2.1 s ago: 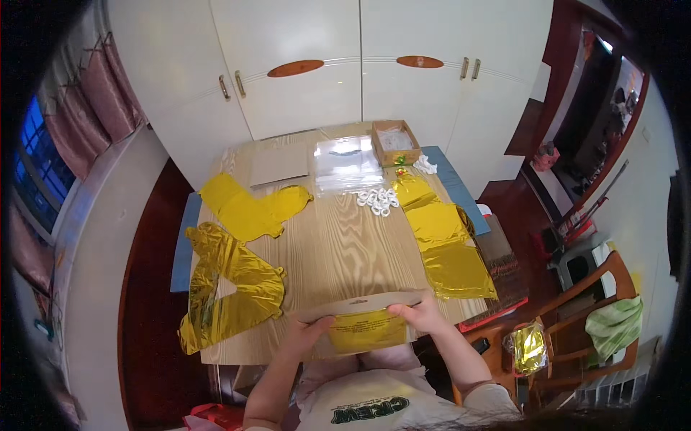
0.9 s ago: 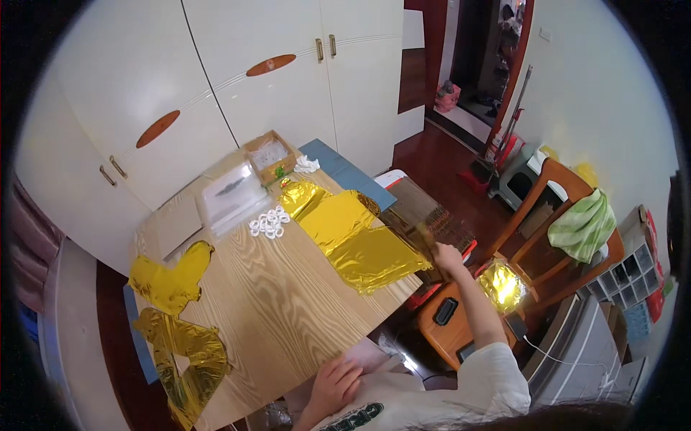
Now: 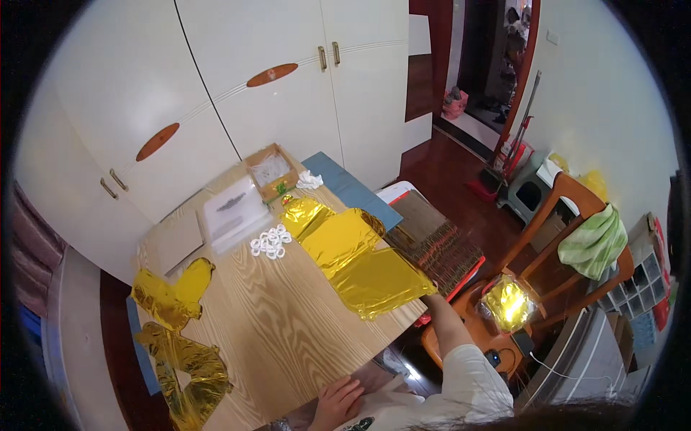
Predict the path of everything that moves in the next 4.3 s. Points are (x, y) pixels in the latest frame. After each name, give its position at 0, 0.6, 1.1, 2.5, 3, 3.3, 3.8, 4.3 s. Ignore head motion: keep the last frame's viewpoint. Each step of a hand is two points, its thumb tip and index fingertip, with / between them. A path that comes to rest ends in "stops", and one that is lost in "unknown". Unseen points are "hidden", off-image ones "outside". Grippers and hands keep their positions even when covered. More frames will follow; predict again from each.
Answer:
gold foil letter A balloon: (186, 373) (186, 373) (186, 373) (161, 390) (120, 420) hidden (188, 362) (276, 344)
left hand: (359, 401)/(362, 389) (367, 396)/(362, 383) outside (139, 409)/(140, 412) unknown
right hand: (424, 272)/(420, 274) (376, 378)/(375, 392) (242, 407)/(227, 398) (189, 394)/(166, 376) (214, 398)/(195, 382) (216, 394)/(195, 377) (229, 358)/(227, 357) (270, 307)/(272, 307)

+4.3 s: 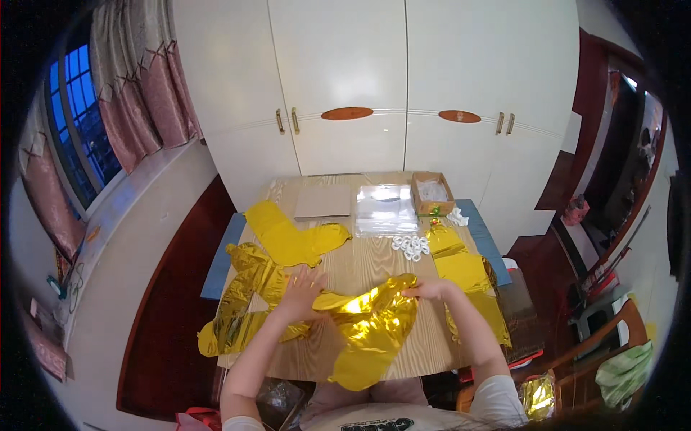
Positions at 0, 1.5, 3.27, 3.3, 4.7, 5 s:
gold foil letter A balloon: (373, 323) (375, 306) (390, 297) stops
gold foil curved letter balloon: (466, 275) (466, 275) (466, 275) (466, 275) (472, 282) (495, 247)
left hand: (323, 309)/(325, 277) (355, 356)/(352, 330) (350, 350)/(346, 323) (350, 350)/(347, 323) (452, 321)/(449, 309) (456, 320)/(450, 308)
right hand: (399, 291)/(397, 293) (392, 255)/(395, 254) outside outside (502, 266)/(489, 271) (526, 232)/(515, 232)

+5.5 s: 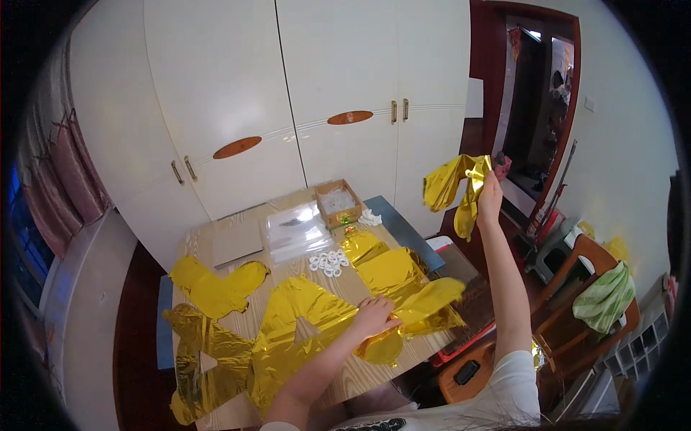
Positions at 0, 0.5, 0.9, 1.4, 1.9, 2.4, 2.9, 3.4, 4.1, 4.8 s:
gold foil curved letter balloon: (458, 189) (388, 298) (358, 337) (336, 335) (332, 333) (332, 331) (327, 340) stops
left hand: (400, 321)/(388, 308) (339, 289)/(357, 291) (336, 315)/(333, 297) (291, 305)/(290, 302) (287, 297)/(280, 291) (296, 314)/(283, 298) (303, 326)/(292, 307) (309, 324)/(296, 306) stops
right hand: (490, 172)/(477, 170) (373, 333)/(372, 320) (357, 380)/(362, 370) (334, 384)/(333, 376) (334, 385)/(323, 369) (336, 366)/(327, 350) (319, 300)/(316, 290) (321, 301)/(317, 290) (325, 303)/(319, 291) (367, 363)/(372, 346)

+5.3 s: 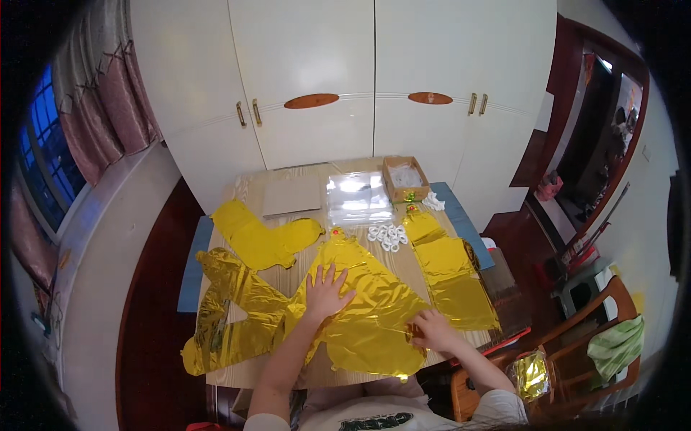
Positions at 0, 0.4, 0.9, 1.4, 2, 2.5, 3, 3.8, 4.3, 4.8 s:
gold foil curved letter balloon: (368, 312) (339, 273) stops
gold foil letter L balloon: (260, 244) (260, 244) (262, 241) (260, 242) (262, 239) (263, 237) (262, 237) (266, 238) (260, 227) (223, 167)
left hand: (354, 293)/(344, 269) (335, 276)/(323, 258) (281, 268)/(278, 262) (275, 253)/(274, 254) (273, 250)/(271, 251) (271, 252)/(271, 253) (271, 254)/(270, 251) (270, 251)/(268, 248) (237, 194)/(237, 193) (196, 149)/(195, 148)
right hand: (413, 341)/(410, 321) (375, 317)/(366, 301) (300, 261)/(300, 261) (286, 254)/(284, 243) (275, 264)/(280, 260) (276, 258)/(279, 256) (278, 255)/(281, 255) (271, 273)/(277, 257) (270, 279)/(271, 263) (270, 277)/(270, 262)

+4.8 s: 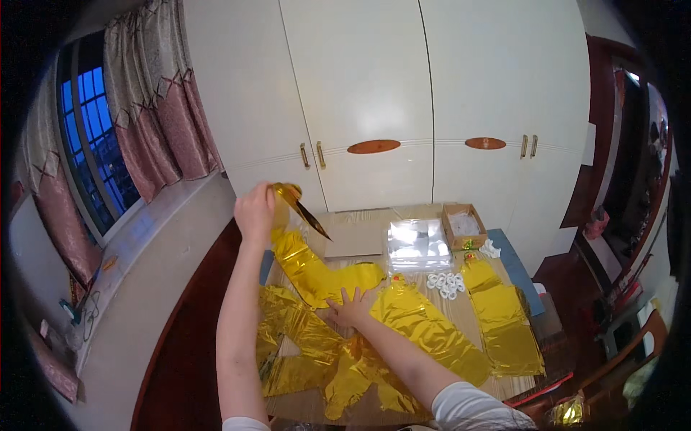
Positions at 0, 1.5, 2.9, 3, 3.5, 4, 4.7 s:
gold foil letter L balloon: (294, 207) (443, 354) (431, 372) stops
left hand: (268, 187)/(267, 185) (399, 366)/(400, 367) (410, 371)/(413, 342) stops
right hand: (328, 315)/(329, 301) (503, 352)/(489, 349) (469, 405)/(470, 399) (469, 406)/(469, 398) (468, 409)/(464, 400) (448, 345)/(453, 331) (442, 334)/(450, 321)

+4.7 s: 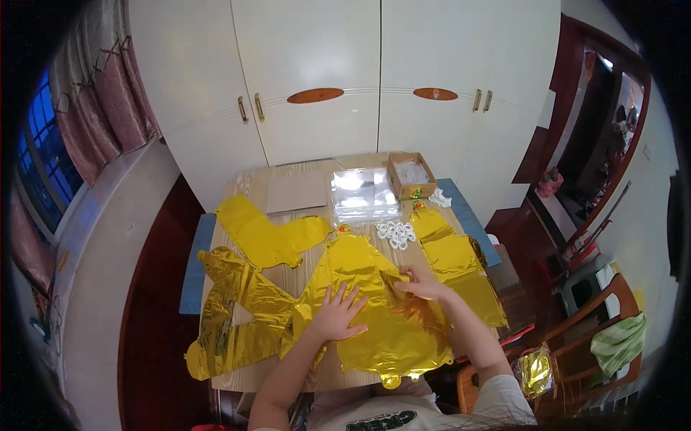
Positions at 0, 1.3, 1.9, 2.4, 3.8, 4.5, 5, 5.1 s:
gold foil letter L balloon: (390, 323) (388, 326) (386, 328) (389, 337) (368, 340) (370, 345) stops
left hand: (367, 328)/(365, 297) (365, 327)/(361, 299) (377, 311)/(380, 296) (379, 320)/(384, 296) (383, 324)/(385, 297) (381, 337)/(385, 295) unknown
right hand: (394, 286)/(401, 272) (379, 310)/(373, 274) (379, 311)/(371, 273) (396, 326)/(398, 292) (381, 381)/(380, 375) (390, 358)/(388, 343) (390, 366)/(389, 325) (391, 366)/(388, 323)

